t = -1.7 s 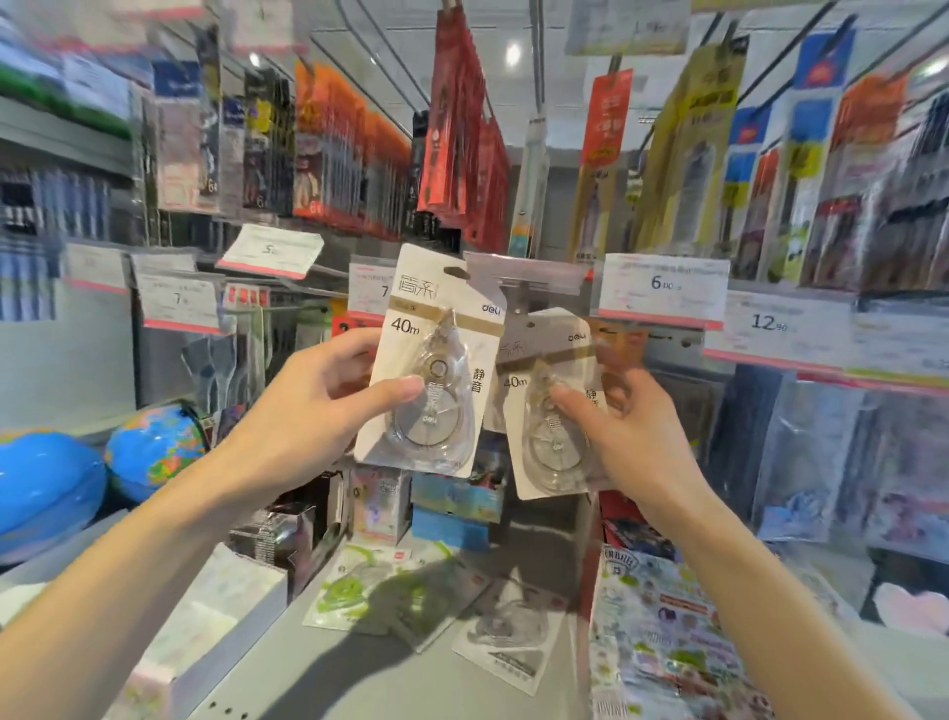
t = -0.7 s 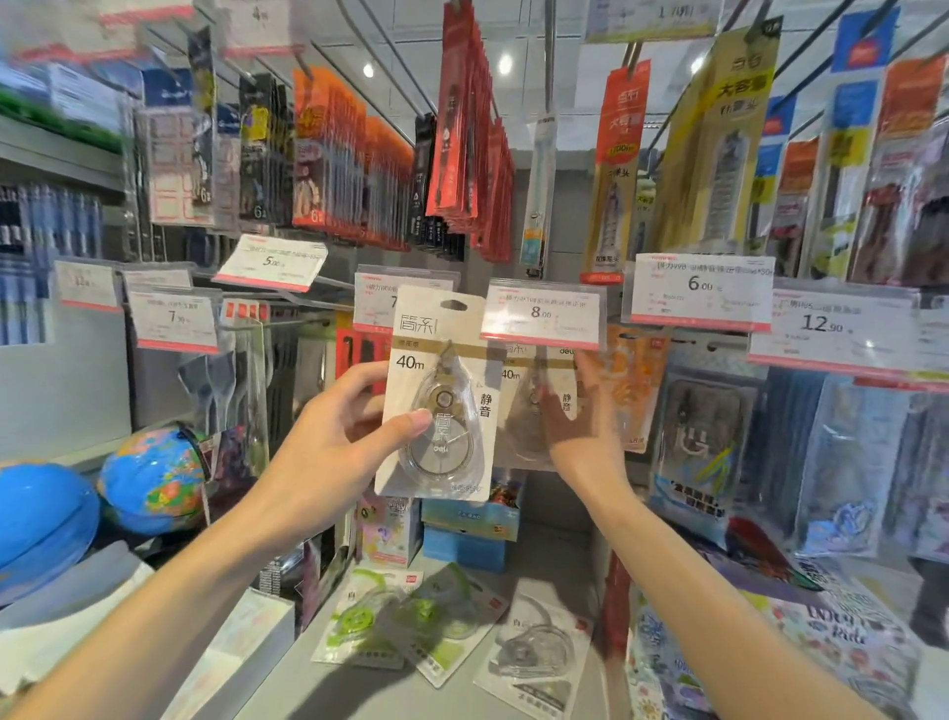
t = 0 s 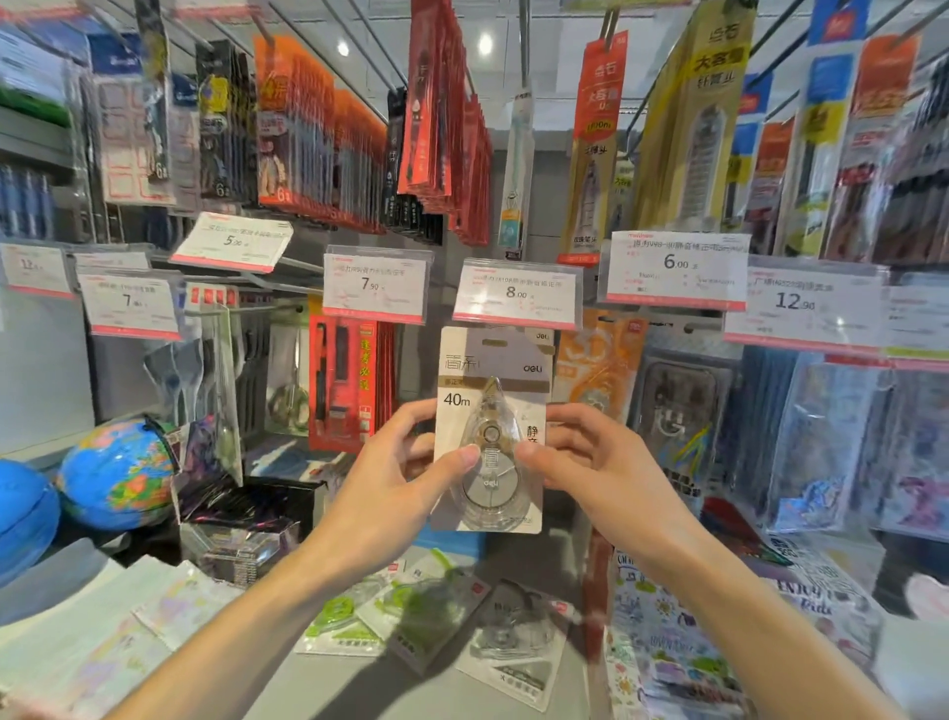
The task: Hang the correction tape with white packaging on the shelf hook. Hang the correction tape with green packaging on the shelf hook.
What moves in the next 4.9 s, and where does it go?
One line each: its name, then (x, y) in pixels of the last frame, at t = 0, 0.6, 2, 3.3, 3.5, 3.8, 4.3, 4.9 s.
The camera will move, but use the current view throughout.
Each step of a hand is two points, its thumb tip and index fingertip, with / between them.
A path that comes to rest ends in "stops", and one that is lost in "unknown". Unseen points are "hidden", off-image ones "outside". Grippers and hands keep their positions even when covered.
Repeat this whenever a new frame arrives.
white 40m correction tape pack: (491, 430) (559, 419) (514, 389) (510, 374) stops
green correction tape pack: (424, 607) (424, 607) (424, 607) (424, 607) (424, 607) (424, 607) (427, 606) (386, 570)
8.00 price tag holder: (517, 295) (518, 276) (520, 290) stops
left hand: (476, 449)/(465, 405) (464, 301)/(471, 293) (501, 377)/(475, 325) (419, 466)/(410, 456) (366, 500)/(363, 484) (282, 508)/(280, 497) (256, 541)/(255, 529) (314, 543)/(323, 531)
right hand: (518, 443)/(525, 417) (586, 436)/(593, 405) (524, 377)/(547, 328) (578, 494)/(574, 483) (558, 522)/(553, 510) (463, 548)/(461, 534) (412, 604)/(431, 570) (366, 594)/(402, 511)

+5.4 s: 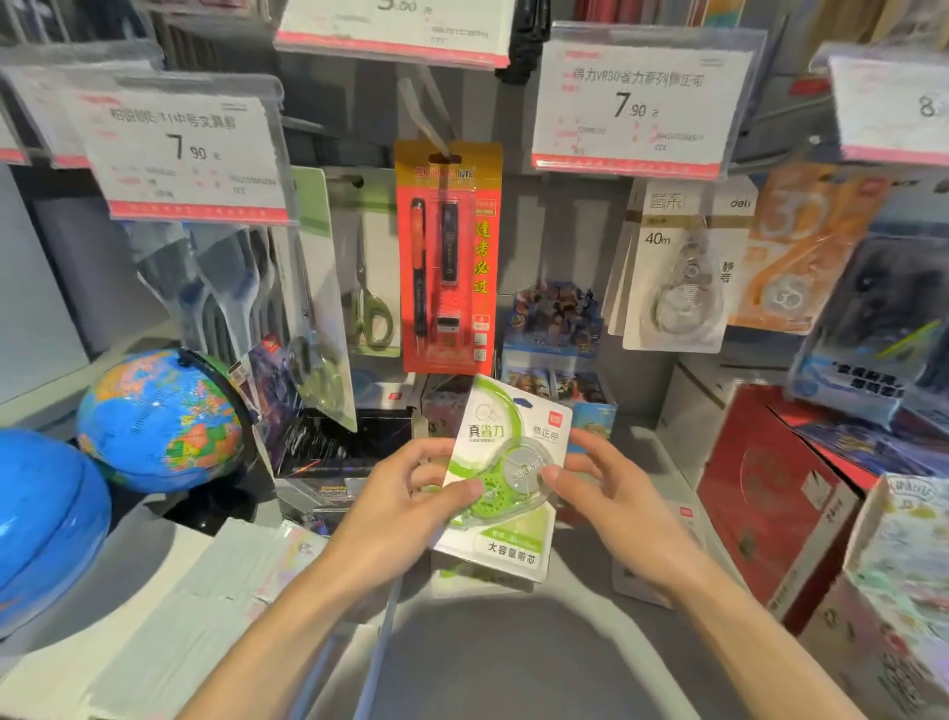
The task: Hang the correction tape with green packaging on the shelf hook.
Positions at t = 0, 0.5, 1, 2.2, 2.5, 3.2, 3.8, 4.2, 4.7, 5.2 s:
green correction tape pack: (504, 477) (443, 464) (404, 465) (506, 432) (557, 372) (589, 260) (533, 242) (552, 277) (500, 322) (585, 348)
green correction tape pack: (472, 570) (472, 570) (478, 542) (657, 465) (779, 398) (780, 330) (689, 247) (652, 258) (587, 252) (612, 195)
7.90 price tag holder: (641, 104) (641, 104) (641, 104) (641, 104) (641, 104) (640, 46) (602, 58) (604, 93) (577, 123) (577, 123)
left hand: (474, 486)/(466, 451) (414, 482)/(407, 440) (372, 485)/(364, 443) (471, 452)/(461, 397) (528, 398)/(510, 339) (565, 305)/(542, 206) (494, 287)/(469, 189) (527, 319)/(491, 235) (474, 354)/(450, 291) (551, 378)/(532, 320)
right hand: (541, 471)/(556, 426) (524, 470)/(532, 445) (442, 541)/(493, 514) (645, 473)/(688, 422) (760, 408)/(801, 346) (755, 328)/(780, 285) (659, 242)/(692, 206) (647, 226)/(682, 172) (595, 221)/(634, 184) (648, 330)/(642, 311)

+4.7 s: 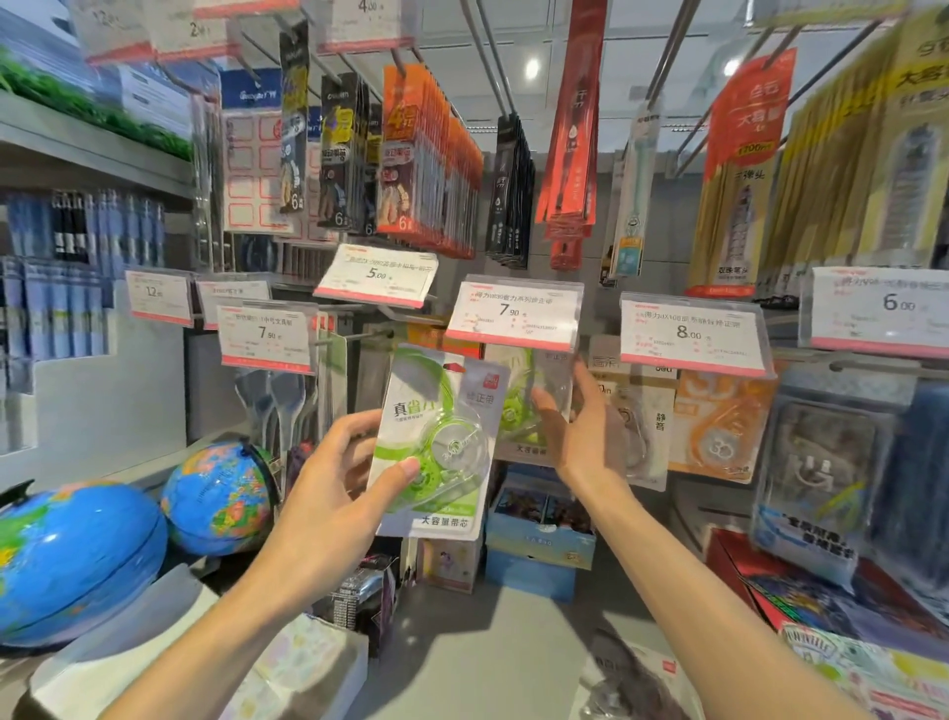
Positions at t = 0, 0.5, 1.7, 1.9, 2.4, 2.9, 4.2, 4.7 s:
green correction tape pack: (439, 444) (510, 471) (528, 411) (525, 404) (523, 405) (520, 410) (528, 384) (528, 384)
green correction tape pack: (526, 398) (532, 362) hidden hidden hidden hidden hidden hidden
left hand: (413, 464)/(401, 420) (475, 490)/(468, 445) (456, 362)/(456, 318) (457, 366)/(455, 322) (459, 398)/(462, 348) (469, 409)/(474, 375) (448, 472)/(446, 457) (448, 569)/(450, 554)
right hand: (535, 376)/(578, 349) (559, 461)/(557, 446) (550, 403)/(570, 357) (546, 392)/(570, 353) (543, 386)/(575, 345) (546, 381)/(580, 341) (614, 483)/(616, 467) (584, 675)/(644, 671)

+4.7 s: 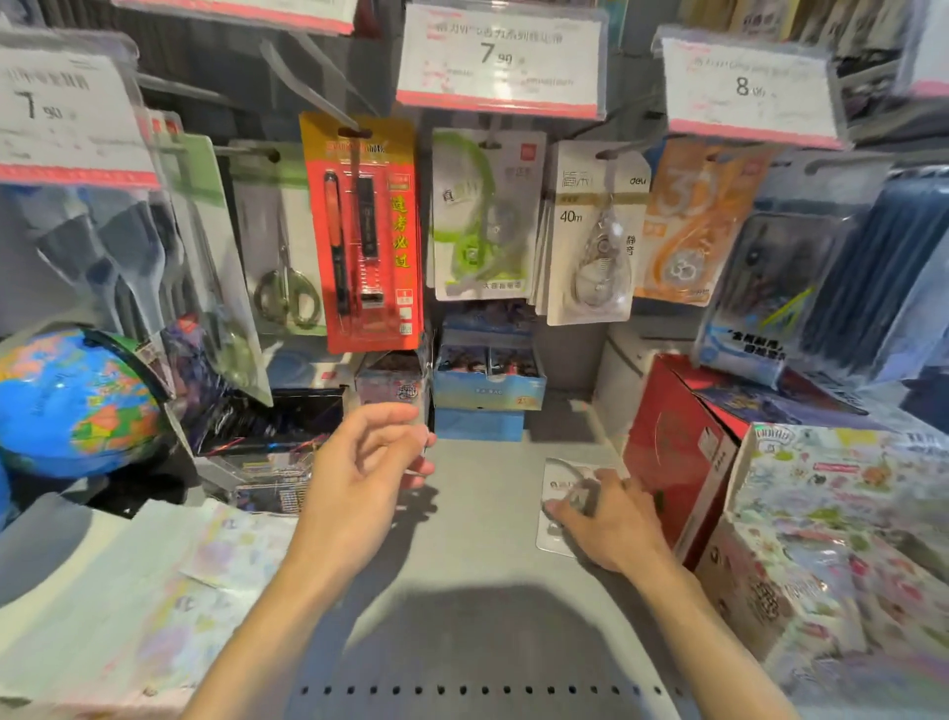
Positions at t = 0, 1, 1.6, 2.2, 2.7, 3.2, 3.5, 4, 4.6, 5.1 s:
gray and white correction tape pack: (581, 508) (510, 454) (505, 380) (659, 310) (568, 226) (531, 220) (519, 229) (493, 234) stops
7.90 price tag holder: (503, 56) (503, 56) (503, 56) (503, 56) (508, 3) (503, 10) (500, 43) (479, 97) stops
left hand: (417, 435)/(416, 420) (467, 433)/(452, 424) (440, 350)/(447, 339) (483, 203)/(463, 152) (474, 93)/(473, 27) (462, 115)/(470, 41) (468, 154)/(456, 82) (454, 249)/(429, 162) (477, 236)/(420, 158) (489, 244)/(429, 165)
right hand: (549, 498)/(595, 483) (518, 498)/(537, 390) (530, 391)/(534, 350) (659, 322)/(655, 279) (566, 237)/(593, 229) (530, 226)/(577, 180) (529, 221)/(573, 155) (520, 217)/(553, 169) (553, 242)/(561, 199) (569, 268)/(607, 195)

